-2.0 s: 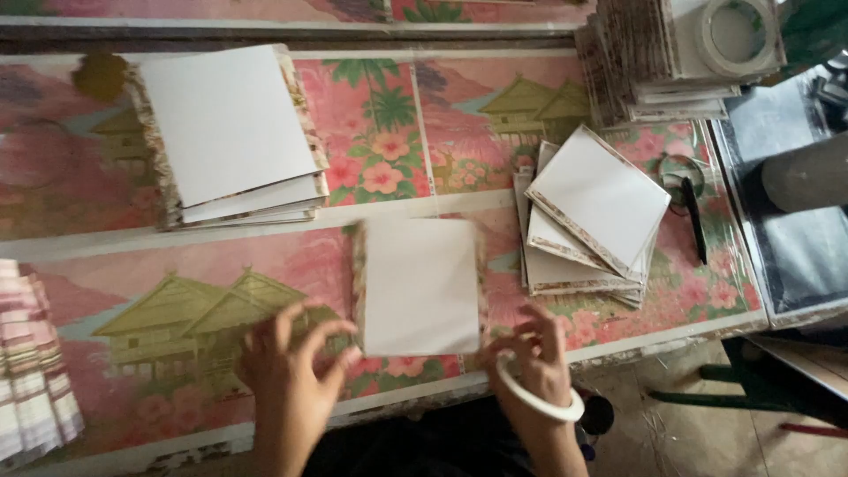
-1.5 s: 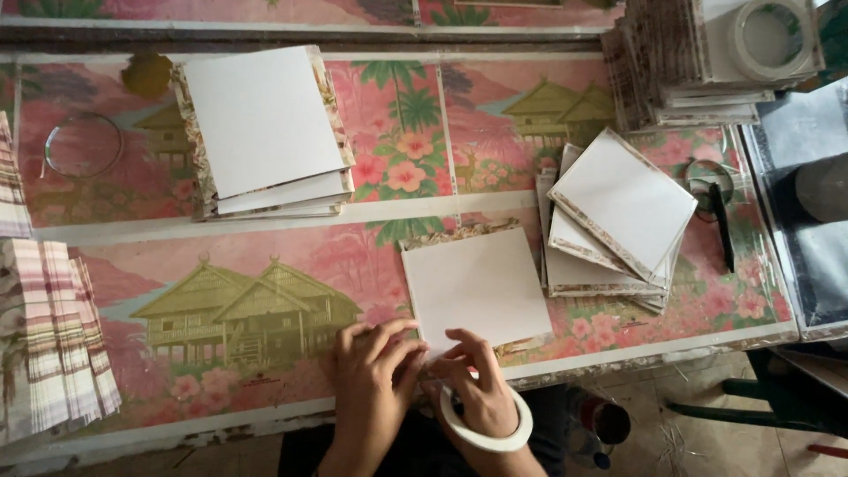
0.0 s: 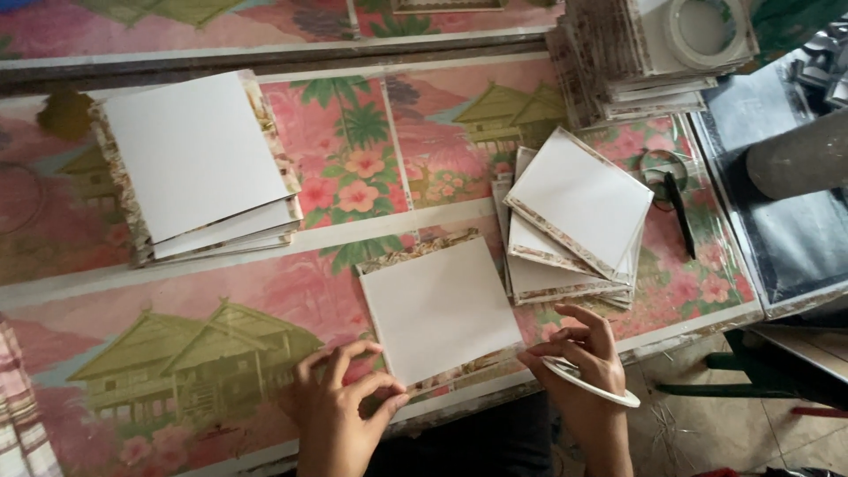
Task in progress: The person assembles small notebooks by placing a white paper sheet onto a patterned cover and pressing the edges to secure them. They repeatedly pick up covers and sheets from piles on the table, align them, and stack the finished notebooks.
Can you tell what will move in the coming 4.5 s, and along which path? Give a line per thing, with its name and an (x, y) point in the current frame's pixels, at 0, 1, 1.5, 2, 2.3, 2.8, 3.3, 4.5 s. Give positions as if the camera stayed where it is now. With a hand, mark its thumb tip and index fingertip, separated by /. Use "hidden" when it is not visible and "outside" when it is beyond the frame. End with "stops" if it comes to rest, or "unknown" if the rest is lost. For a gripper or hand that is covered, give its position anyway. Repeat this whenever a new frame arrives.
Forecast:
white card with patterned edges: (440, 311) (432, 298) (424, 300) stops
thin white tape roll: (590, 383) (523, 413) (443, 429) (449, 456) (465, 436) (457, 439) (453, 451) (472, 431)
left hand: (407, 394)/(398, 398) (350, 342)/(344, 332) (380, 369)/(377, 351) (380, 378)/(375, 353) (378, 385)/(374, 352) (379, 387)/(379, 382) (379, 377)/(378, 374) (377, 390)/(374, 368)
right hand: (525, 355)/(533, 352) (471, 383)/(479, 384) (371, 416)/(381, 360) (380, 428)/(382, 404) (412, 394)/(408, 381) (394, 408)/(394, 408) (385, 424)/(392, 420) (407, 386)/(416, 387)

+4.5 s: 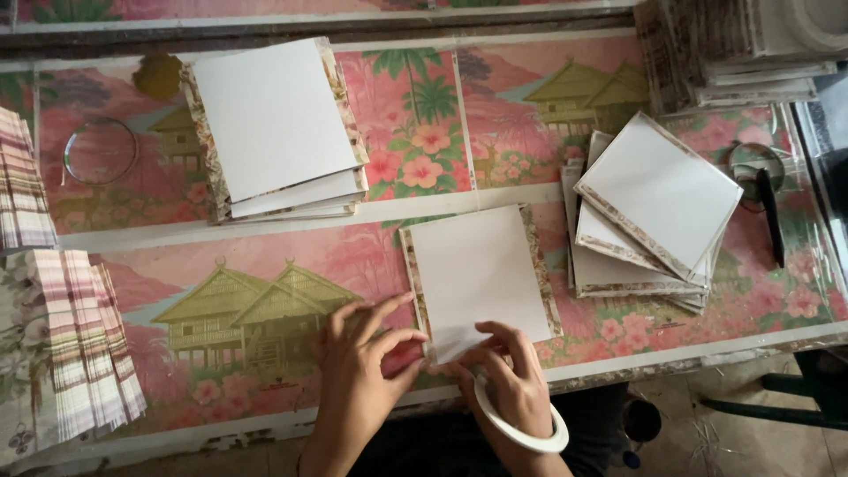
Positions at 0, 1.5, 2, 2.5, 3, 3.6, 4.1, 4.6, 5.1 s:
white card with patterned edges: (480, 281) (466, 285) (471, 278) (460, 267) (461, 269) (460, 270) (458, 272) (453, 274) (435, 272)
thin white tape roll: (521, 415) (619, 363) (572, 389) (494, 405) (518, 424) (515, 389) (593, 353) (613, 335) (567, 366)
left hand: (424, 364)/(424, 342) (430, 359)/(407, 363) (400, 326)/(401, 316) (429, 336)/(422, 330) (425, 356)/(416, 330) (432, 367)/(419, 332) (426, 362)/(417, 334) (432, 356)/(416, 334) (379, 342)/(360, 316)
right hand: (457, 363)/(465, 365) (556, 332)/(562, 331) (527, 353)/(531, 349) (431, 368)/(442, 362) (464, 375)/(462, 356) (453, 352)/(464, 352) (520, 329)/(523, 319) (553, 305)/(557, 300) (520, 336)/(520, 331)

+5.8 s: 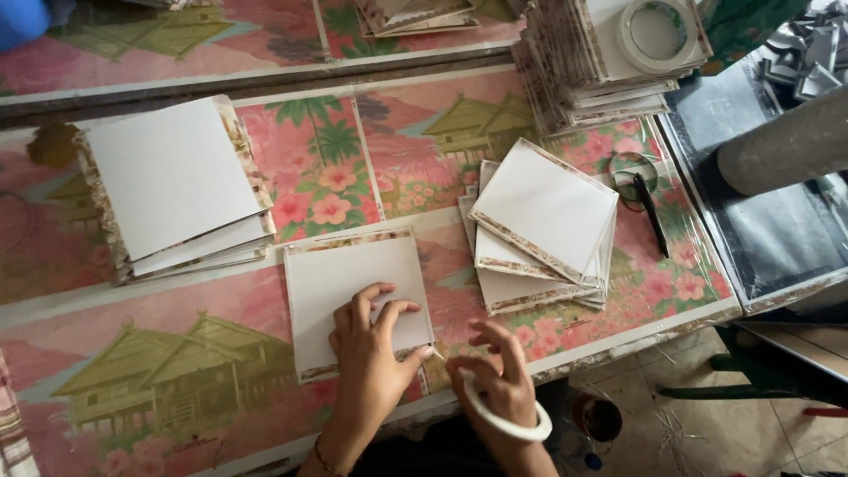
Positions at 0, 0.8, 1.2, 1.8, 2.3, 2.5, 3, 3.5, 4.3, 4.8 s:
white card with patterned edges: (358, 302) (378, 375) (415, 359) (536, 188) stops
white card with patterned edges: (172, 179) (172, 179) (172, 179) (178, 186) (354, 319) (351, 323) (364, 335) stops
thin white tape roll: (507, 407) (519, 430) (524, 441) (600, 373) (501, 411) (467, 406) (464, 434) (407, 445) (396, 434) (510, 396)
left hand: (429, 356)/(414, 314) (398, 429)/(411, 397) (433, 434)/(445, 390) (224, 256)/(188, 208) (369, 380)/(373, 367) (364, 386)/(365, 371) (313, 391)/(307, 393) (321, 414)/(316, 405) (334, 423)/(323, 401) (335, 429)/(314, 403)
right hand: (454, 363)/(452, 361) (682, 341)/(694, 309) (466, 403)/(505, 347) (550, 300)/(596, 276) (448, 359)/(440, 354) (431, 374)/(432, 363) (403, 390)/(399, 381) (339, 421)/(344, 418) (337, 415)/(354, 414) (446, 379)/(454, 377)

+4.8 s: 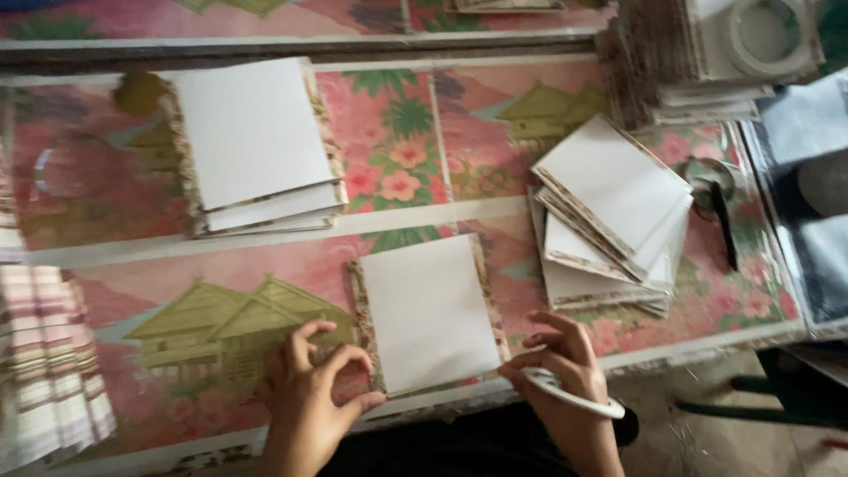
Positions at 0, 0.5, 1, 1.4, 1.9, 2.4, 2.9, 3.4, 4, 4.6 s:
white card with patterned edges: (427, 315) (425, 315) (437, 303) (445, 300) (436, 281) (440, 285) (438, 287) (431, 288) stops
thin white tape roll: (572, 394) (569, 393) (536, 416) (543, 416) (496, 399) (497, 405) (499, 411) (501, 418) (491, 398) (492, 400)
left hand: (384, 405)/(367, 377) (375, 406)/(356, 380) (353, 347)/(322, 305) (429, 356)/(395, 322) (410, 359)/(399, 337) (412, 361)/(399, 340) (398, 358)/(388, 345) (396, 377)/(391, 352) (387, 383)/(390, 355) (389, 389)/(390, 356)
right hand: (505, 368)/(512, 368) (508, 359)/(515, 356) (499, 368)/(490, 371) (457, 377)/(471, 386) (431, 366)/(420, 338) (427, 382)/(417, 375) (405, 390)/(395, 386) (436, 378)/(434, 373) (426, 360)/(432, 368) (428, 362)/(435, 369)

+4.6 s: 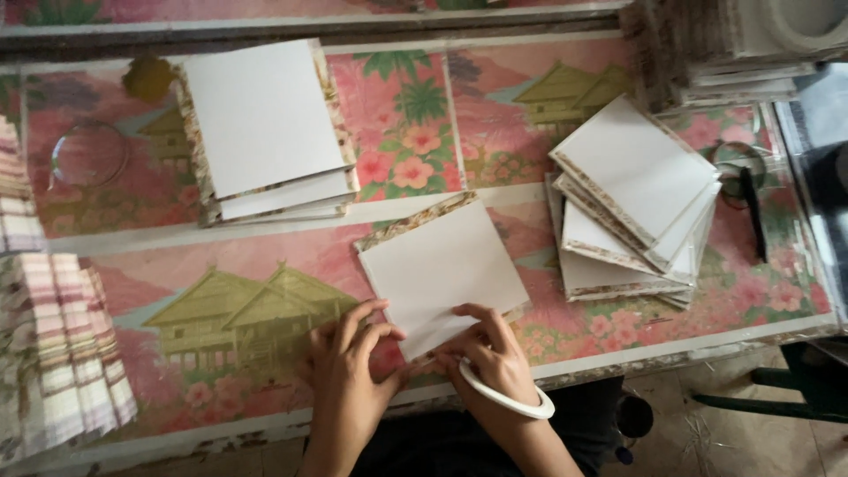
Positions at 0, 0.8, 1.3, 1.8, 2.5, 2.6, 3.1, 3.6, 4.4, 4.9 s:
white card with patterned edges: (441, 276) (438, 282) (437, 294) (439, 284) (440, 285) (443, 289) stops
thin white tape roll: (506, 391) (587, 339) hidden hidden hidden hidden (507, 432) (505, 398) (581, 342) (591, 337)
left hand: (402, 377)/(403, 345) (410, 374)/(393, 342) (352, 321)/(328, 291) (412, 353)/(413, 357) (415, 366)/(403, 343) (408, 363)/(405, 343) (417, 380)/(402, 356) (414, 383)/(405, 352) (424, 376)/(401, 358) (416, 380)/(400, 358)
right hand: (441, 352)/(448, 358) (531, 306)/(538, 307) (465, 357)/(463, 354) (446, 360)/(442, 337) (426, 373)/(438, 354) (429, 377)/(438, 365) (446, 393)/(441, 383) (435, 374)/(446, 372) (510, 330)/(516, 327) (524, 322)/(531, 315)

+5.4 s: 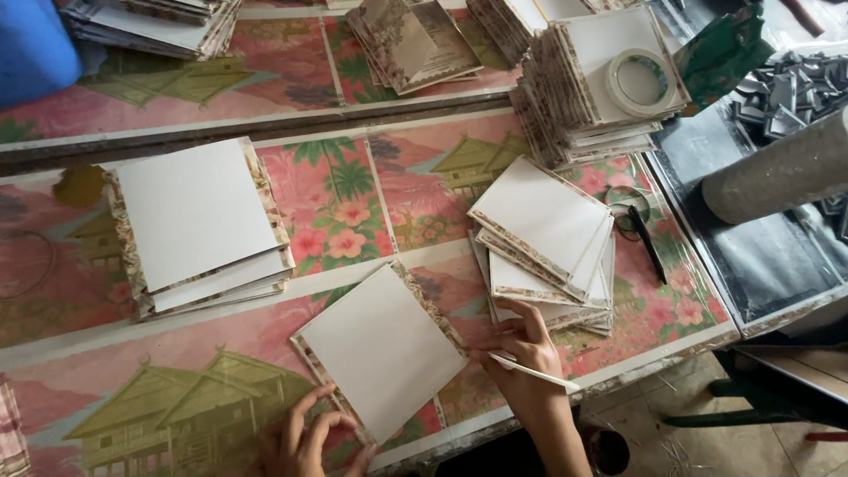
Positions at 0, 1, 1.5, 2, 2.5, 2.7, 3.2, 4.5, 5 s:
white card with patterned edges: (380, 352) (402, 337) (412, 335) (411, 340) (409, 338) (409, 337) (410, 340) (400, 336) (403, 336)
thin white tape roll: (533, 372) (499, 440) (484, 460) outside (465, 439) (466, 439) (467, 439) (528, 422) hidden
left hand: (371, 446)/(356, 435) (376, 392)/(356, 374) (367, 408)/(366, 382) (373, 423)/(365, 381) (368, 430)/(365, 390) (376, 427)/(366, 391) (370, 430)/(365, 394) (456, 392)/(453, 350) (467, 392)/(444, 343)
right hand: (474, 352)/(479, 349) (453, 399)/(457, 421) (383, 433)/(379, 398) (405, 444)/(401, 433) (406, 411)/(410, 416) (404, 415)/(410, 419) (405, 414)/(409, 414) (474, 392)/(479, 387) (504, 422)/(496, 430)

